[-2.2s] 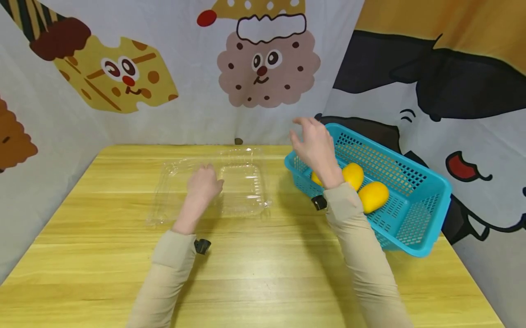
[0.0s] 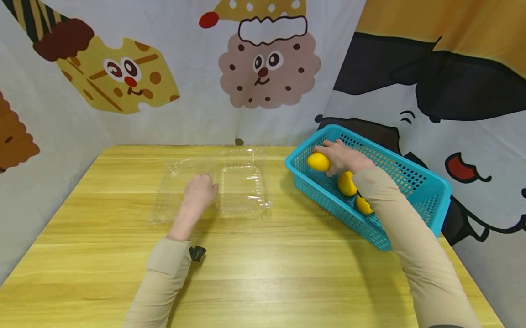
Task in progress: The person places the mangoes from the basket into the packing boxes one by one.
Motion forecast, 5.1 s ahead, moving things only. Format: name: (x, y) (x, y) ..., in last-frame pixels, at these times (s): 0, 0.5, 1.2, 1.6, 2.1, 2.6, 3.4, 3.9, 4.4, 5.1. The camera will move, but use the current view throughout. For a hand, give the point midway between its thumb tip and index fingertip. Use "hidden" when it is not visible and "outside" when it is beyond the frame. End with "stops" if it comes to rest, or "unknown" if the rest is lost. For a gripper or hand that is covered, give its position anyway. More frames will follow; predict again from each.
yellow mango: (321, 162) (307, 142) (251, 138) (239, 148) (234, 165) (231, 174) stops
right hand: (323, 165) (309, 144) (254, 142) (240, 150) (234, 164) (234, 169) (238, 151) (277, 133) (324, 151) (354, 177)

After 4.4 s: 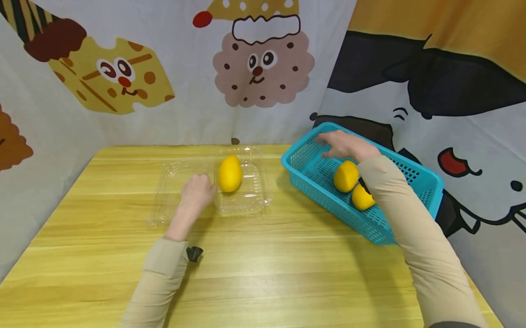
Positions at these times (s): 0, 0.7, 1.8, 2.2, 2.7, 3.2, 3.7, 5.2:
yellow mango: (346, 177) (344, 177) (332, 173) (328, 163) (310, 149) (274, 145) (249, 146) (246, 169)
right hand: (320, 149) (349, 174) (332, 177) (327, 166) (308, 152) (271, 147) (247, 143) (251, 159)

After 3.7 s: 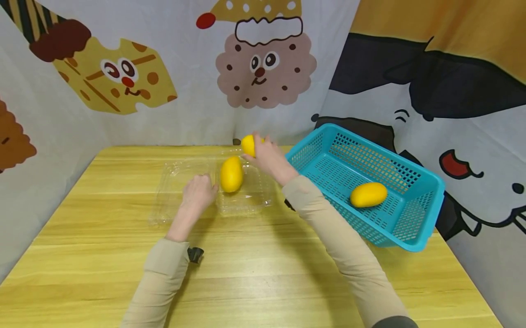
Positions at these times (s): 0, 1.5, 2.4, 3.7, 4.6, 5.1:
yellow mango: (251, 147) (248, 170) stops
yellow mango: (369, 195) (369, 195) (369, 195) (364, 198) (359, 190) (350, 178)
right hand: (249, 143) (252, 160) (291, 129) (365, 200) (354, 194) (344, 179)

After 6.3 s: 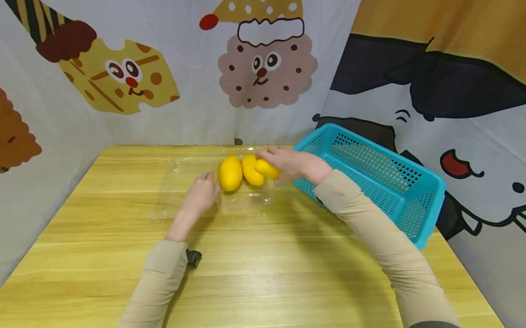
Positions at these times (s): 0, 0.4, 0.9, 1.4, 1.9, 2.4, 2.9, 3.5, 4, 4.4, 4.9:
yellow mango: (269, 169) (243, 178) (238, 191) (240, 196) stops
clear plastic clamshell box: (215, 183) (214, 183) (214, 183) (214, 183) (214, 183) (214, 182) (212, 180) (223, 176) (238, 177) (241, 178) (236, 179)
left hand: (216, 178) (216, 178) (216, 178) (215, 178) (206, 175) (164, 197) (147, 185) (184, 140) (219, 154) (222, 167) (218, 176)
right hand: (267, 171) (241, 179) (236, 192) (237, 194) (265, 170) (268, 173) (266, 177) (266, 175) (269, 172) (268, 171) (263, 177)

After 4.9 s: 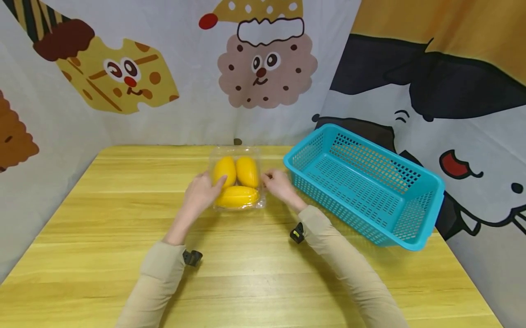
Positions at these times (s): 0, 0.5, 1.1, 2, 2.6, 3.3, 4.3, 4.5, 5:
left hand: (217, 176) (210, 186) (213, 172) stops
right hand: (263, 178) (258, 184) (255, 161) (254, 160) (254, 160) (254, 160) (259, 172) (259, 186) (255, 214)

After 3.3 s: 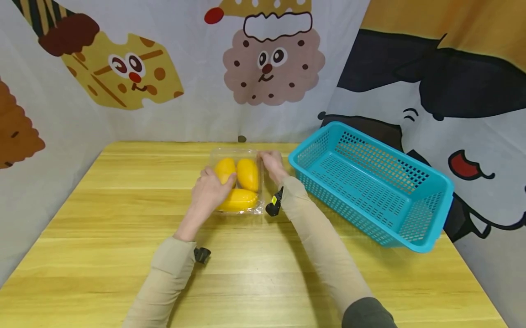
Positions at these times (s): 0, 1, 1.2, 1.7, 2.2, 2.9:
right hand: (259, 158) (264, 170) (263, 184) (259, 213) stops

